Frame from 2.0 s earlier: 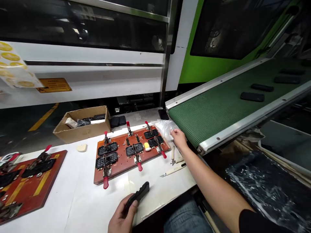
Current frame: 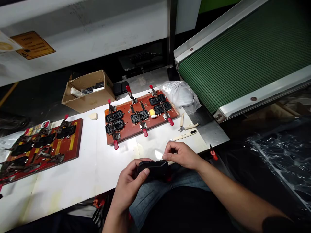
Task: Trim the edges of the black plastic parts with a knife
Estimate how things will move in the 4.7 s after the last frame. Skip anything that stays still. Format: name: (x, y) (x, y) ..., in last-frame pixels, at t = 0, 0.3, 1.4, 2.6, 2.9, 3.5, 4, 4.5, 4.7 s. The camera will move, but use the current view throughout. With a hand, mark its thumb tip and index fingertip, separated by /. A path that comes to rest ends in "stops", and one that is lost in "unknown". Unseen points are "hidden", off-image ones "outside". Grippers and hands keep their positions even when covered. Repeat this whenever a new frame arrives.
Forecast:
black plastic cover: (154, 168) (154, 169) (147, 170) (151, 180) (152, 179) (152, 179) (150, 175) (158, 190) (155, 180)
small clear plastic bag: (158, 155) (158, 156) (155, 159) (158, 172) (155, 172) (152, 170) (152, 164) (148, 148) (141, 153)
left hand: (149, 168)/(150, 164) (148, 169)/(149, 165) (141, 170)/(142, 165) (146, 180)/(148, 177) (147, 181)/(149, 177) (147, 179)/(149, 175) (145, 175)/(147, 172) (154, 189)/(156, 168) (150, 180)/(152, 163)
right hand: (162, 158)/(166, 157) (161, 156)/(163, 157) (164, 164)/(156, 156) (153, 166)/(153, 167) (153, 168)/(157, 168) (152, 172)/(162, 167) (161, 163)/(160, 165) (154, 166)/(156, 165) (159, 158)/(160, 160)

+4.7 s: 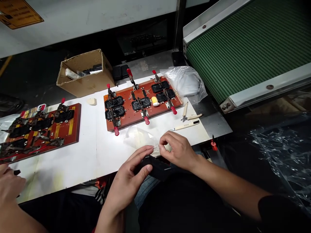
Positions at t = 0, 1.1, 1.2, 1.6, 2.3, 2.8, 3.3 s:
black plastic cover: (155, 166) (152, 169) (150, 167) (145, 150) (152, 151) (154, 140) (146, 146)
small clear plastic bag: (141, 140) (147, 144) (146, 140) (147, 137) (151, 148) (153, 140) (145, 146)
left hand: (151, 166)/(153, 150) (144, 164)/(145, 152) (141, 162)/(142, 151) (138, 150)/(138, 145) (151, 152)/(148, 145) (148, 153)/(143, 144) (142, 146)/(133, 142)
right hand: (160, 146)/(161, 147) (155, 145)/(157, 143) (158, 141)/(160, 138) (162, 144)/(158, 143) (155, 146)/(150, 146) (157, 153)/(153, 152) (154, 167)/(149, 161)

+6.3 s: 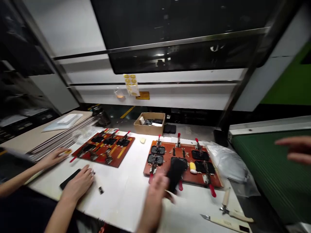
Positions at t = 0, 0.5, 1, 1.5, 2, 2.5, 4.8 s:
ribbed black plastic housing: hidden outside (252, 169) (165, 152) (182, 151) (183, 150) hidden

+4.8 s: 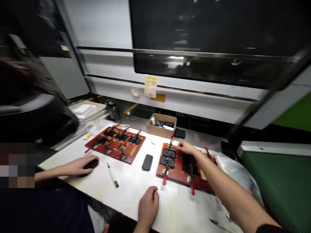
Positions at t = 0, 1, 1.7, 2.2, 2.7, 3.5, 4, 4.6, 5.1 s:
ribbed black plastic housing: (170, 153) (189, 221) (172, 215) (163, 217) (169, 217) (167, 182) (153, 121) outside outside
cream-handled nippers: (237, 216) (237, 216) (206, 231) (187, 232) (201, 229) (246, 218) stops
slim utility knife: (223, 227) (223, 227) (223, 227) (223, 227) (223, 227) (228, 232) outside outside outside
left hand: (158, 192)/(158, 191) (205, 219)/(190, 197) (183, 219)/(176, 187) (175, 221)/(169, 189) (179, 214)/(173, 193) (189, 193)/(173, 168) (174, 123)/(163, 116) outside/(194, 219) outside/(202, 231)

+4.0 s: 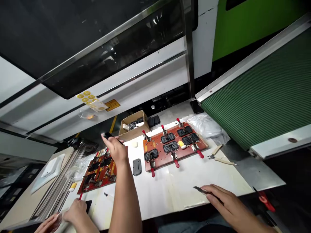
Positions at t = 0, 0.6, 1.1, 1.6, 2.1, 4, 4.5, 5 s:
ribbed black plastic housing: (108, 136) (175, 202) (183, 209) (186, 214) (192, 223) hidden hidden hidden
slim utility knife: (205, 192) (188, 211) (197, 219) (201, 225) (204, 192) hidden (208, 169) (208, 169)
left hand: (111, 132)/(105, 130) (185, 215)/(175, 191) (191, 222)/(183, 195) (196, 229)/(187, 201) outside/(194, 208) unknown
right hand: (207, 195)/(200, 193) (192, 214)/(179, 207) (198, 222)/(187, 213) (202, 228)/(192, 221) (199, 196)/(195, 192) unknown

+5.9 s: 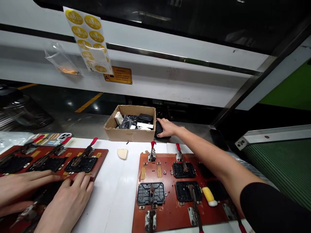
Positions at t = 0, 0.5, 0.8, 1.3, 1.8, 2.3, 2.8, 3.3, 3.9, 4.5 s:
stack of black plastic lids: (160, 129) outside hidden hidden outside outside outside outside stops
left hand: (93, 193)/(98, 192) outside unknown
right hand: (158, 136)/(157, 118) outside/(200, 188) unknown

